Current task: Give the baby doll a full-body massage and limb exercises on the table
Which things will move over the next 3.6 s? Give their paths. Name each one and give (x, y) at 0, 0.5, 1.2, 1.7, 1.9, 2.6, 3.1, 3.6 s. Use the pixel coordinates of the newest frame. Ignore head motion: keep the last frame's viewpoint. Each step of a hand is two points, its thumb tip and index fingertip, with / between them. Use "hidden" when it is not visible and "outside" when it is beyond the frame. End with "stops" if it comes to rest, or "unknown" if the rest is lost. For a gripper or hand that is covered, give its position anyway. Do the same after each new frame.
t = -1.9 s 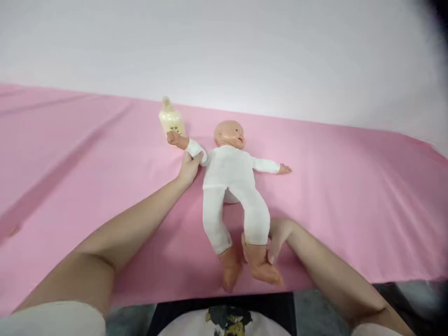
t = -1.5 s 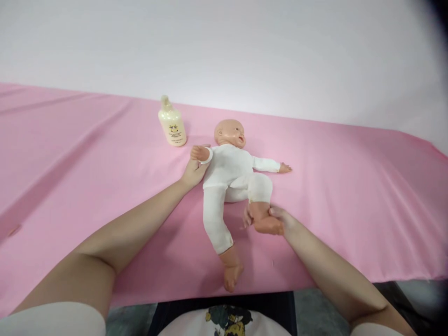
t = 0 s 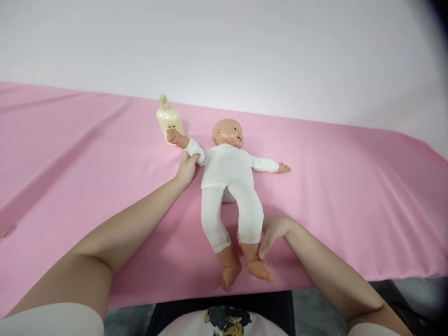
left hand: (197, 154)/(197, 148) (206, 156)/(204, 144) (213, 166)/(218, 159) (211, 161)/(211, 149) (206, 154)/(204, 145) (188, 144)/(193, 144) (209, 157)/(207, 148) (214, 166)/(219, 156)
right hand: (263, 263)/(252, 252) (282, 268)/(249, 253) (254, 196)/(244, 198) (258, 206)/(243, 208) (265, 225)/(243, 222) (265, 257)/(249, 252) (274, 216)/(253, 226) (256, 192)/(246, 202)

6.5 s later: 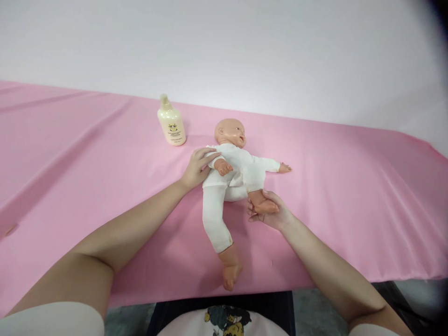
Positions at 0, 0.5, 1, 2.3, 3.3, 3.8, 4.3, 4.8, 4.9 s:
left hand: (212, 163)/(220, 155) (206, 153)/(203, 146) (200, 150)/(194, 144) (214, 164)/(222, 160) (205, 152)/(200, 145) (212, 161)/(216, 150) (213, 165)/(223, 157) (212, 163)/(220, 154) (213, 161)/(217, 151)
right hand: (261, 192)/(250, 201) (277, 221)/(256, 229) (284, 270)/(253, 259) (264, 188)/(258, 198) (274, 263)/(261, 261) (266, 206)/(254, 219) (254, 192)/(260, 204) (255, 197)/(253, 211) (258, 204)/(251, 215)

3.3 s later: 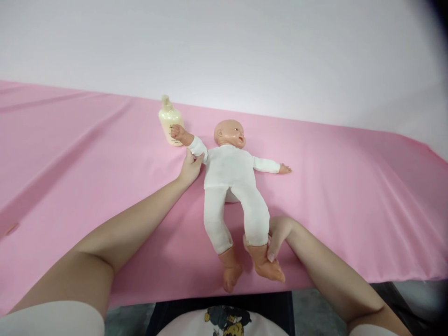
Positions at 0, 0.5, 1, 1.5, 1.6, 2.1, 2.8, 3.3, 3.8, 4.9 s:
left hand: (205, 153)/(201, 145) (213, 161)/(216, 151) (213, 165)/(223, 157) (213, 164)/(220, 154) (213, 162)/(217, 152) (204, 152)/(201, 145) (212, 160)/(215, 151) (211, 164)/(222, 158) (205, 154)/(204, 148) (187, 154)/(193, 151)
right hand: (273, 263)/(260, 261) (266, 206)/(254, 219) (253, 192)/(260, 205) (255, 197)/(252, 211) (257, 204)/(250, 215) (270, 264)/(264, 263) (267, 198)/(259, 217) (256, 192)/(257, 210) (254, 200)/(256, 216) (251, 188)/(246, 197)

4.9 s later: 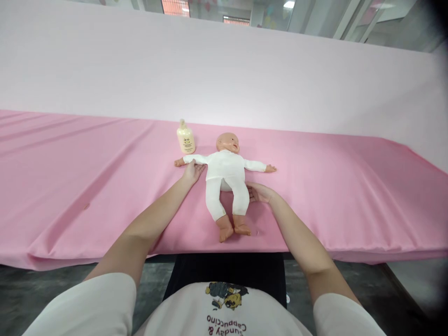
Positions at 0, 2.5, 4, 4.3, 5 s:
right hand: (244, 181)/(240, 189) (255, 159)/(260, 155) (260, 157)/(262, 158) (246, 162)/(249, 156) (245, 164)/(246, 158)

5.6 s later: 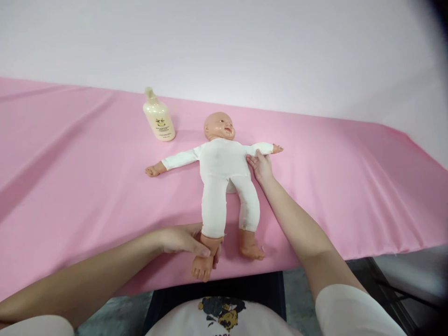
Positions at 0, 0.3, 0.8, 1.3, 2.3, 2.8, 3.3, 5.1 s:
left hand: (208, 259)/(220, 250) (189, 254)/(214, 245) (187, 195)/(206, 200) (198, 213)/(216, 214) (191, 211)/(215, 220) (199, 195)/(214, 199) (201, 240)/(225, 238) (192, 243)/(217, 240)
right hand: (257, 149)/(261, 147) (254, 149)/(260, 148) (243, 155)/(248, 147) (242, 157)/(245, 149) (246, 154)/(248, 147) (242, 160)/(238, 155) (259, 147)/(259, 149) (260, 146)/(259, 148)

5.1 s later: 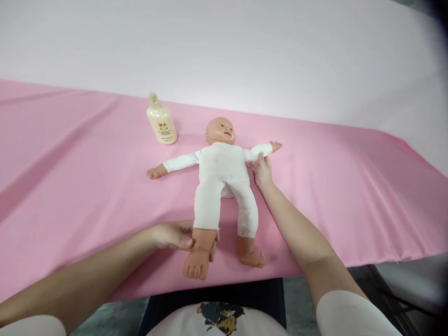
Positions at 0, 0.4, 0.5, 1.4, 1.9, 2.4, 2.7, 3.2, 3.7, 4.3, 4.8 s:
left hand: (191, 247)/(217, 245) (185, 194)/(208, 206) (188, 193)/(208, 202) (198, 247)/(225, 244) (193, 255)/(223, 248) (191, 198)/(214, 215) (193, 197)/(213, 211) (199, 253)/(220, 254) (193, 224)/(213, 238) (198, 202)/(217, 215) (194, 248)/(217, 253)
right hand: (260, 151)/(259, 152) (243, 161)/(242, 153) (242, 162)/(239, 154) (251, 155)/(251, 154) (254, 152)/(254, 155) (245, 160)/(244, 155) (244, 163)/(239, 157) (251, 154)/(253, 154) (249, 156)/(249, 154) (243, 163)/(239, 156) (254, 153)/(255, 153)

